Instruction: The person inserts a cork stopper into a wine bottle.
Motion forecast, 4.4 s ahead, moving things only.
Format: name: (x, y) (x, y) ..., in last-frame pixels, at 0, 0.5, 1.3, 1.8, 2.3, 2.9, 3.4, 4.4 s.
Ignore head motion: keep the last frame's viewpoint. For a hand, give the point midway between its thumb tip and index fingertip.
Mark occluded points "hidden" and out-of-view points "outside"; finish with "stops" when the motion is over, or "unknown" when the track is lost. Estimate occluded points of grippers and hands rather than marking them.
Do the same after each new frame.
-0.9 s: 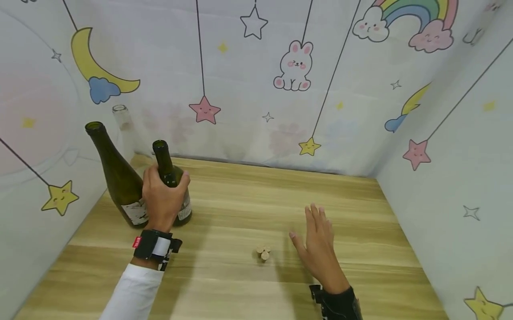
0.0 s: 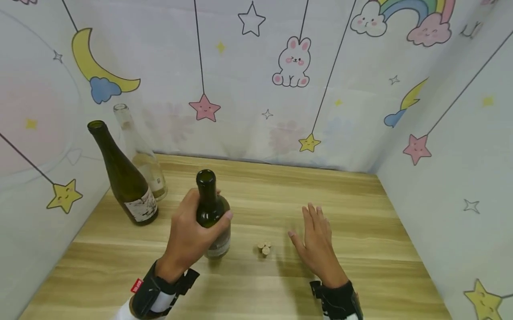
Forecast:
short dark green wine bottle: (212, 216) (240, 260) (253, 257) (248, 259) stops
cork stopper: (265, 252) (265, 252) hidden hidden hidden (279, 249) (289, 224) (254, 223)
left hand: (220, 201) (250, 246) (262, 247) (228, 228) (208, 220) (213, 213) (217, 217) (222, 222)
right hand: (291, 218) (282, 225) (270, 240) (264, 246) (265, 247) (278, 245) (288, 222) (252, 220)

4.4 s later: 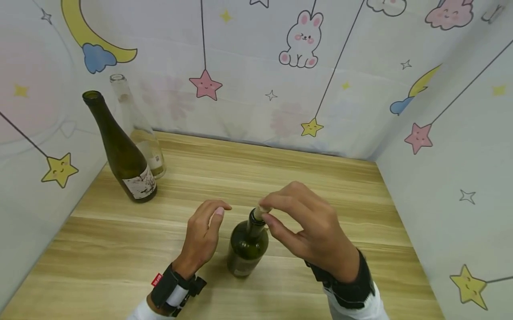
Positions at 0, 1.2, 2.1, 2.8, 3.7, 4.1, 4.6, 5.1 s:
short dark green wine bottle: (248, 244) (248, 244) (248, 241) (248, 240) (249, 239) (248, 241) (271, 225) (366, 171)
cork stopper: (261, 212) (256, 210) (258, 212) (258, 209) (263, 208) (262, 209) (302, 180) (414, 121)
left hand: (223, 207) (237, 211) (261, 233) (261, 233) (262, 236) (260, 237) (247, 213) (217, 206)
right hand: (259, 209) (256, 213) (248, 216) (249, 215) (238, 223) (235, 225) (268, 196) (373, 130)

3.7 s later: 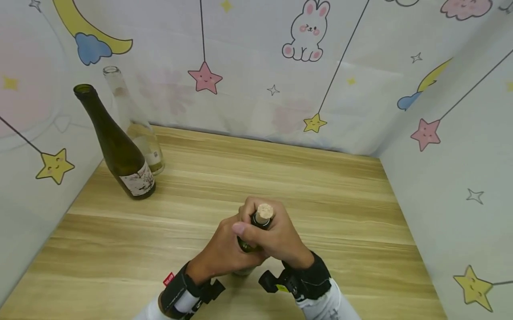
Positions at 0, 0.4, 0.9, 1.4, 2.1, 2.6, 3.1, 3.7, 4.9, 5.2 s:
short dark green wine bottle: (250, 242) (249, 244) (274, 231) (374, 173) (404, 172) stops
cork stopper: (265, 212) (264, 213) (306, 186) (428, 121) (454, 131) (456, 134) (454, 138) stops
left hand: (263, 238) (261, 239) (247, 215) (217, 206) (207, 207) (206, 205) (209, 203) (171, 191) (121, 139) (124, 144)
right hand: (238, 227) (235, 229) (270, 199) (382, 128) (416, 129) (420, 135) (420, 136) (464, 142) (368, 184) (359, 189)

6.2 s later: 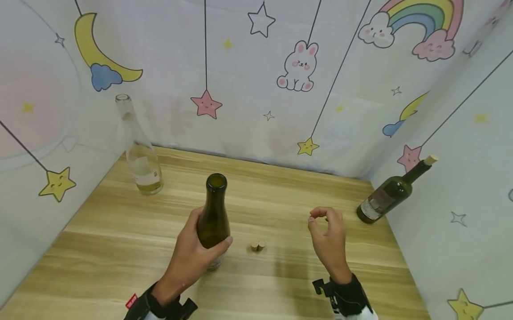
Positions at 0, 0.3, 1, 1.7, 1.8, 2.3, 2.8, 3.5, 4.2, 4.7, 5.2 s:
tall tapered green wine bottle: (213, 224) (231, 243) (250, 260) (247, 264) (247, 264) (247, 264) (247, 264) (247, 264) (250, 260) stops
cork stopper: (261, 246) (261, 246) hidden hidden hidden hidden (302, 208) (271, 223) (270, 224) (268, 227) (267, 227)
left hand: (219, 220) (239, 240) (256, 259) (222, 229) (210, 223) (210, 223) (216, 225) (220, 230) (260, 246) (264, 256) (263, 256)
right hand: (306, 215) (299, 218) (284, 221) (255, 238) (255, 238) (264, 237) (298, 204) (269, 225) (257, 218) (258, 231) (256, 233)

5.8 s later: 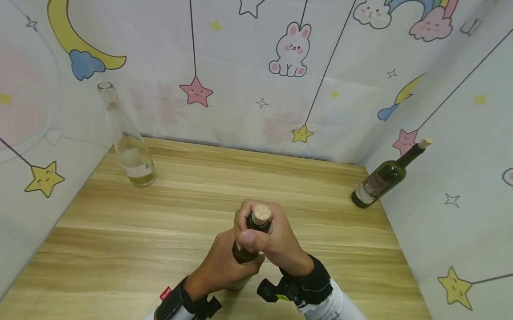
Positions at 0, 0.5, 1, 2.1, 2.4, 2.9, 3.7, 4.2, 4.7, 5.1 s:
tall tapered green wine bottle: (245, 251) (245, 251) (246, 249) (404, 200) (404, 198) (402, 194) stops
cork stopper: (261, 214) (259, 213) (269, 212) (457, 161) (459, 160) (457, 156) stops
left hand: (257, 246) (255, 248) (254, 240) (225, 231) (224, 230) (226, 229) (190, 208) (136, 171) (119, 133) (131, 135)
right hand: (239, 229) (229, 234) (238, 232) (410, 168) (414, 164) (413, 161) (444, 171) (316, 198) (306, 210) (307, 214)

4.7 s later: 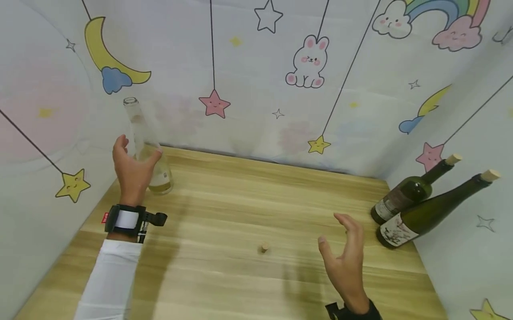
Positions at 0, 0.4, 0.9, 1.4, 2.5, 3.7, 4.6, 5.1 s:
clear glass wine bottle: (147, 148) (151, 149) (159, 159) (178, 168) (249, 251) (245, 256) stops
cork stopper: (262, 249) (262, 249) (262, 249) (262, 249) (262, 249) (269, 237) (267, 208) (264, 212)
left hand: (140, 142) (150, 144) (161, 153) (183, 167) (253, 248) (229, 228) (226, 230) (227, 232)
right hand: (323, 224) (324, 228) (321, 231) (313, 229) (272, 229) (262, 235) (265, 207) (258, 213)

